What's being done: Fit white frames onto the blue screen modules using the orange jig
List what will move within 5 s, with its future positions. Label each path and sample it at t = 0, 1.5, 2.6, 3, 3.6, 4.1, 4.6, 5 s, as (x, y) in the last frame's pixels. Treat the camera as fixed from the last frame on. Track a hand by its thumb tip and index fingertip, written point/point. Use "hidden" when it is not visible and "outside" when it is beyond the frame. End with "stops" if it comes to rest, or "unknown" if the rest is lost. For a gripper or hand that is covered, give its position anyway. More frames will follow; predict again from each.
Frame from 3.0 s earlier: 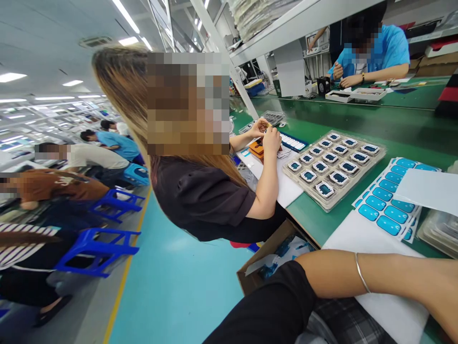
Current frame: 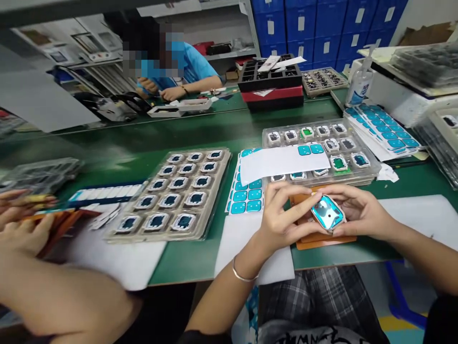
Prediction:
white watch frame: (328, 213) (322, 217) (322, 220) (322, 224) (325, 227) (321, 218) (328, 221) (329, 225)
blue screen film: (328, 212) (324, 218) (326, 220) (323, 224) (327, 228) (323, 218) (330, 221) (331, 225)
left hand: (329, 230)/(320, 198) (327, 233)/(320, 215) (331, 239)/(323, 214) (323, 240)/(311, 230) (327, 238)/(313, 232) (332, 247)/(315, 210) (337, 252)/(321, 215) (338, 250)/(319, 218)
right hand: (331, 238)/(319, 195) (328, 229)/(321, 205) (327, 210)/(314, 206) (330, 221)/(319, 203) (331, 217)/(320, 208) (331, 215)/(324, 204) (334, 210)/(339, 211) (331, 213)/(338, 214)

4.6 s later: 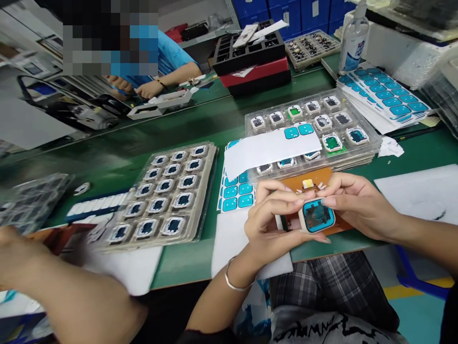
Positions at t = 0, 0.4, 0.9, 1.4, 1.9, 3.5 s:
white watch frame: (317, 215) (319, 219) (321, 221) (322, 223) (325, 227) (323, 219)
blue screen film: (318, 216) (321, 220) (323, 222) (324, 225) (327, 230) (325, 220)
left hand: (331, 248)/(307, 209) (333, 246)/(306, 213) (336, 248)/(309, 214) (336, 243)/(314, 216) (338, 248)/(321, 217) (333, 250)/(323, 202)
right hand: (322, 202)/(330, 201) (319, 205)/(329, 204) (318, 207)/(330, 205) (317, 211)/(328, 207) (315, 222)/(331, 209) (320, 208)/(333, 208)

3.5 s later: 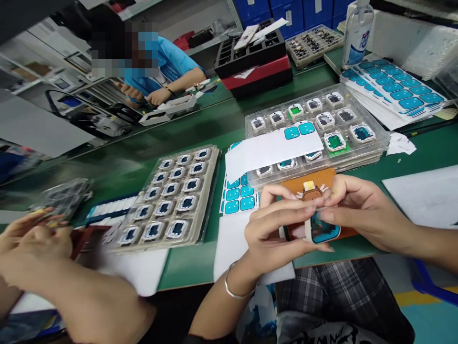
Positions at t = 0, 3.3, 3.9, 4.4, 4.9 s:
white watch frame: (323, 226) hidden (288, 195) (253, 191) (293, 205)
blue screen film: (326, 227) hidden (289, 192) (252, 189) (294, 206)

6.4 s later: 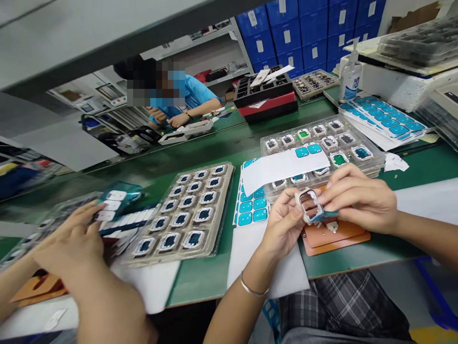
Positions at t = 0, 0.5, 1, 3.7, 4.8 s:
white watch frame: (309, 205) (321, 215) (324, 218) outside (292, 198)
white backing strip with blue stickers: (285, 167) (285, 167) (285, 167) hidden (326, 227)
blue screen film: (318, 214) (318, 205) (318, 198) hidden hidden
left hand: (304, 210)/(302, 198) (320, 216)/(318, 200) (327, 218)/(319, 205) outside (324, 207)/(323, 193)
right hand: (332, 206)/(328, 214) (326, 199)/(317, 201) (328, 213)/(328, 214) unknown

